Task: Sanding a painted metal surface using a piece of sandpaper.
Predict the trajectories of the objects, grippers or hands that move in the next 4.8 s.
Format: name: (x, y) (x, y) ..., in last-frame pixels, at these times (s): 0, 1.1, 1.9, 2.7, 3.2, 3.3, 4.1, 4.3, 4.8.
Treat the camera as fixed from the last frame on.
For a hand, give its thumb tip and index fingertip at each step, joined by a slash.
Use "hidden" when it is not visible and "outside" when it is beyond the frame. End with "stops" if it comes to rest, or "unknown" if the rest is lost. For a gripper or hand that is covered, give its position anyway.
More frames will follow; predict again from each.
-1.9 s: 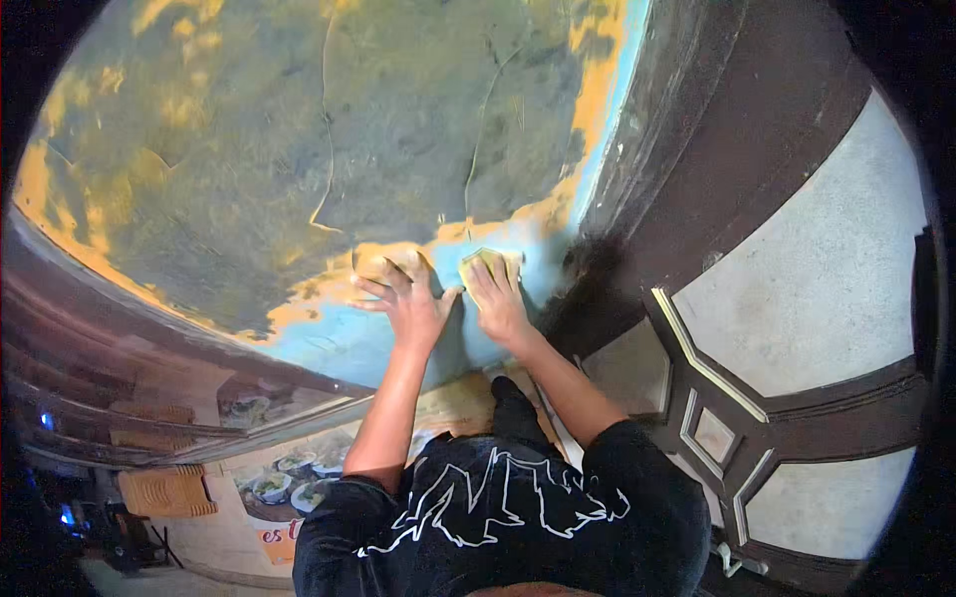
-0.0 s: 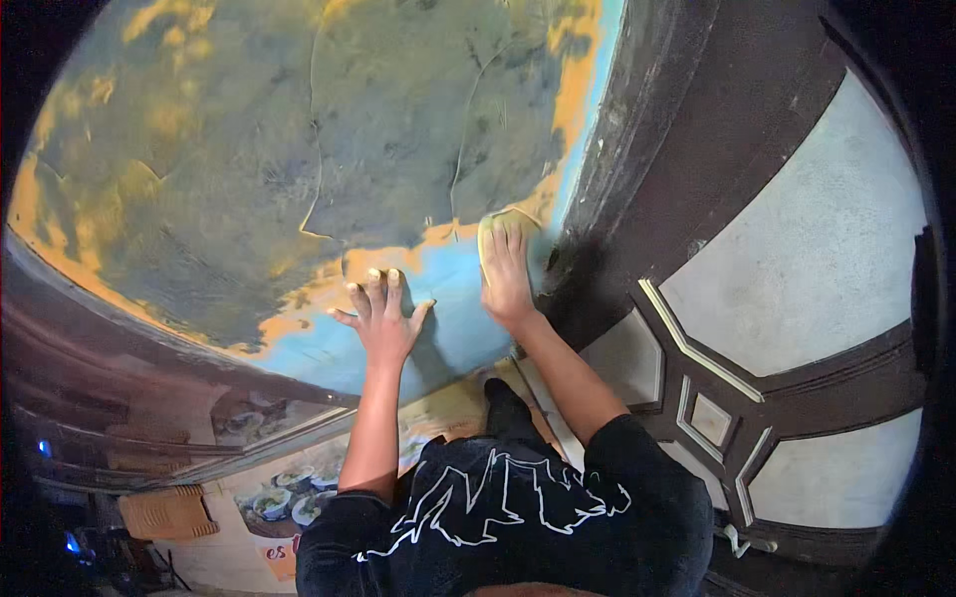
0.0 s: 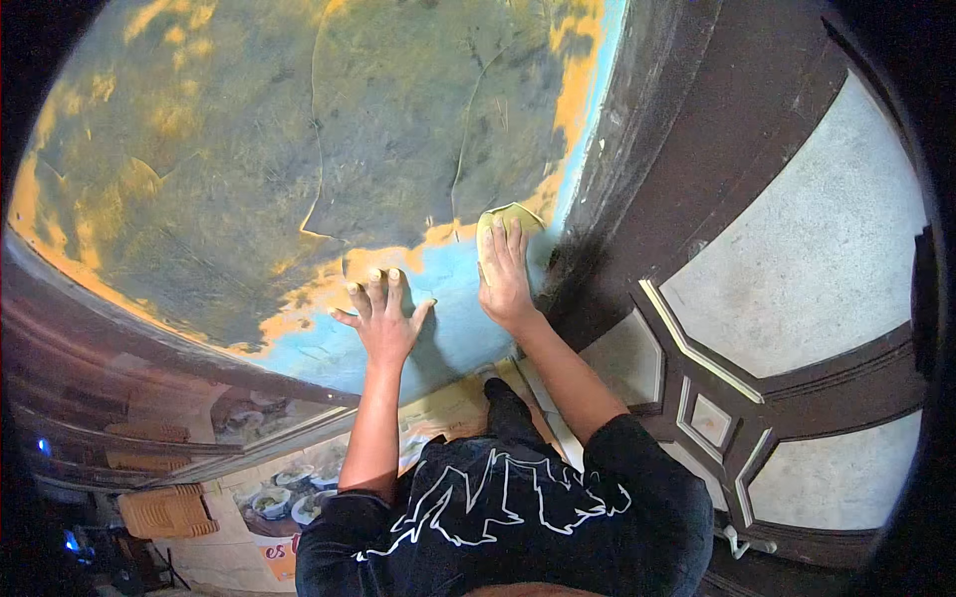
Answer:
folded yellow sandpaper: (506, 228) (459, 270) (503, 265) (544, 221) (514, 251) (508, 252) (462, 258) (456, 281) (482, 248)
left hand: (427, 302)/(392, 269) (427, 302)/(396, 269) (460, 286)/(424, 244) (458, 286)/(421, 247) (433, 301)/(403, 265) (432, 302)/(404, 266) (427, 303)/(392, 269) (426, 302)/(394, 270) (434, 299)/(395, 265)
right hand: (485, 272)/(483, 235) (454, 305)/(438, 275) (497, 287)/(486, 258) (521, 257)/(521, 223) (499, 280)/(498, 244) (493, 284)/(489, 249) (454, 301)/(440, 266) (450, 313)/(432, 282) (474, 292)/(461, 257)

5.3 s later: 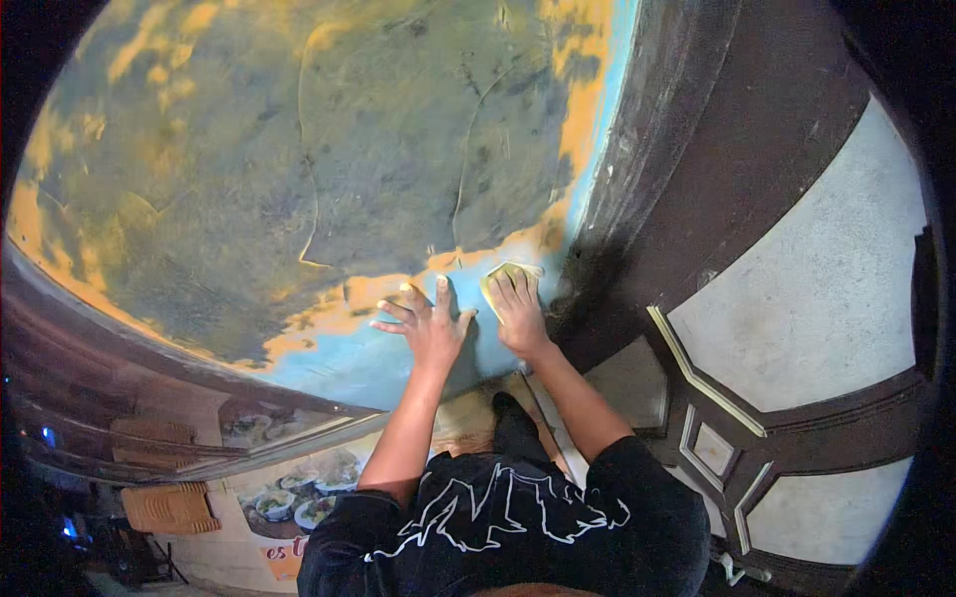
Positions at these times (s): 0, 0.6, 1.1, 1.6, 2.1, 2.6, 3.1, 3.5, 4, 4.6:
folded yellow sandpaper: (511, 284) (541, 266) (506, 270) (475, 280) (463, 299) (495, 272) (533, 270) (537, 255) (510, 271) (464, 275)
left hand: (470, 312)/(443, 274) (457, 314)/(435, 282) (442, 324)/(404, 289) (445, 320)/(411, 287) (440, 319)/(412, 291) (472, 307)/(432, 275) (474, 308)/(430, 281) (471, 309)/(433, 279) (450, 322)/(424, 295) (432, 329)/(389, 296)
right hand: (501, 308)/(493, 279) (519, 293)/(523, 258) (490, 303)/(485, 268) (461, 322)/(451, 287) (462, 328)/(444, 297) (485, 306)/(477, 275) (522, 296)/(515, 262) (521, 286)/(518, 249) (490, 307)/(485, 272) (457, 319)/(442, 287)

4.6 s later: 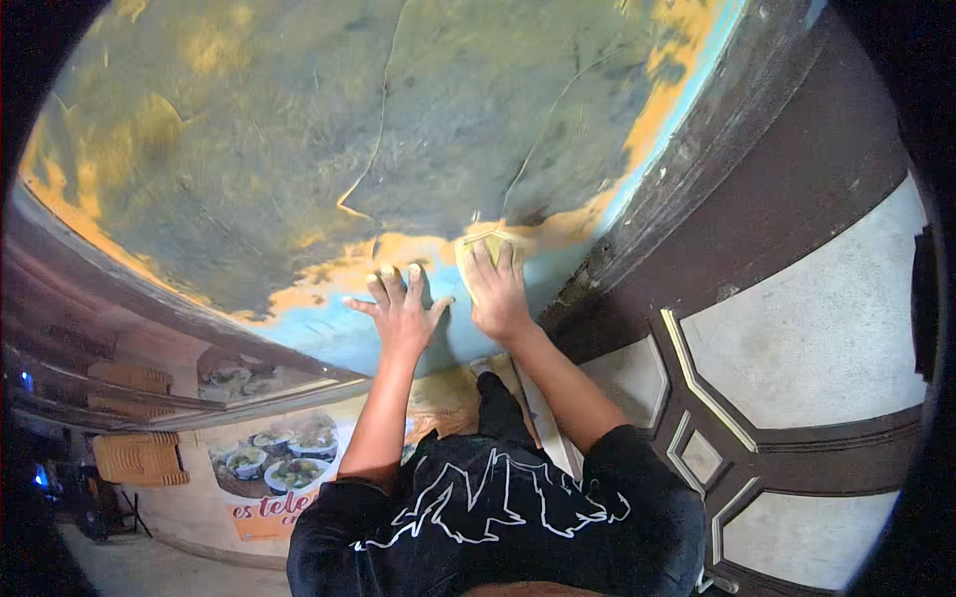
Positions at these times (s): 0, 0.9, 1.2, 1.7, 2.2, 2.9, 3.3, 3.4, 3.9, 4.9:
folded yellow sandpaper: (488, 249) (501, 274) (509, 271) (542, 261) (566, 248) (507, 258) (479, 273) (469, 265) (436, 275) (429, 270)
left hand: (444, 299)/(409, 259) (448, 296)/(419, 257) (478, 286)/(439, 249) (481, 285)/(442, 252) (465, 292)/(437, 253) (461, 294)/(435, 258) (427, 302)/(373, 268) (425, 302)/(374, 267) (407, 312)/(363, 278) (421, 310)/(361, 282)
right hand: (474, 293)/(465, 258) (493, 302)/(481, 267) (500, 295)/(492, 263) (525, 288)/(522, 256) (541, 274)/(548, 235) (488, 291)/(486, 256) (468, 300)/(455, 268) (457, 299)/(444, 264) (430, 313)/(413, 280) (434, 307)/(412, 278)

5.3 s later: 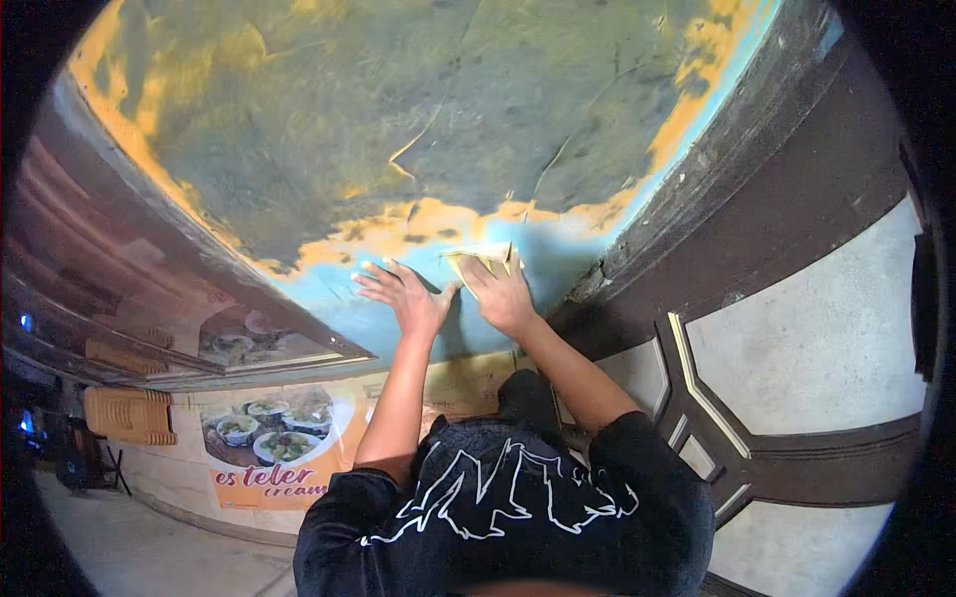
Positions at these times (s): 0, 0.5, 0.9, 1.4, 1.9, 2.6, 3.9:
folded yellow sandpaper: (482, 263) (505, 240) (544, 232) (557, 254) (557, 238) (508, 238) (434, 259)
left hand: (456, 282)/(384, 257) (470, 277)/(388, 260) (501, 271)/(427, 244) (523, 268)/(459, 240) (507, 278)/(465, 243) (411, 293)/(348, 260) (392, 299)/(342, 273)
right hand: (479, 287)/(461, 259) (500, 275)/(486, 243) (534, 266)/(527, 233) (544, 274)/(539, 247) (544, 268)/(541, 235) (500, 275)/(485, 246) (444, 288)/(413, 269)

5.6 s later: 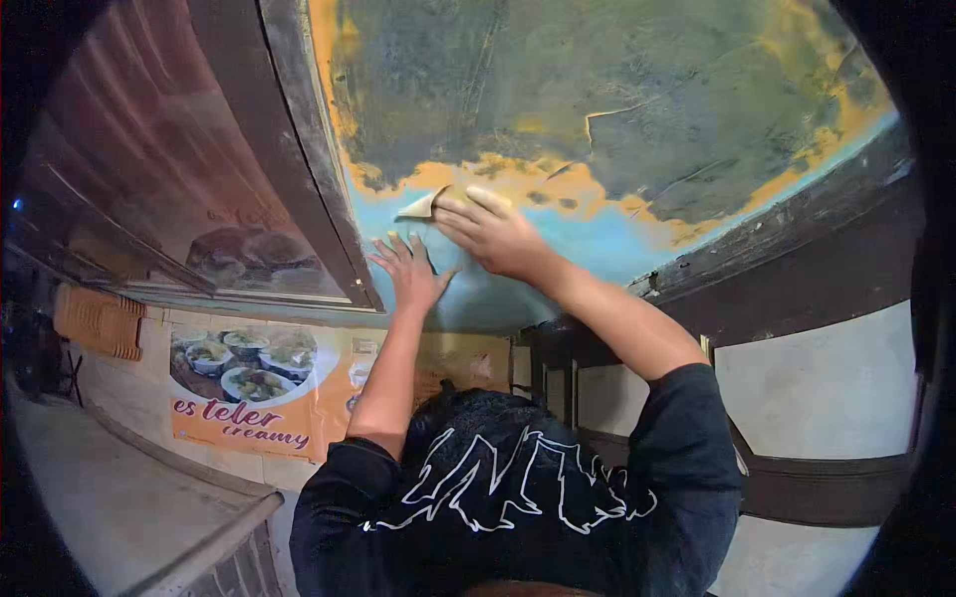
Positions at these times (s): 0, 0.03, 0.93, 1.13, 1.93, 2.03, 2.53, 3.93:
folded yellow sandpaper: (445, 204) (440, 195) (391, 213) (367, 189) (379, 216) (371, 200) (378, 185) (369, 211)
right hand: (468, 241)/(439, 217) (465, 235)/(433, 210) (417, 244)/(385, 220) (407, 233)/(376, 204) (410, 243)/(377, 219) (407, 236)/(373, 212) (419, 227)/(386, 199) (412, 240)/(375, 222)

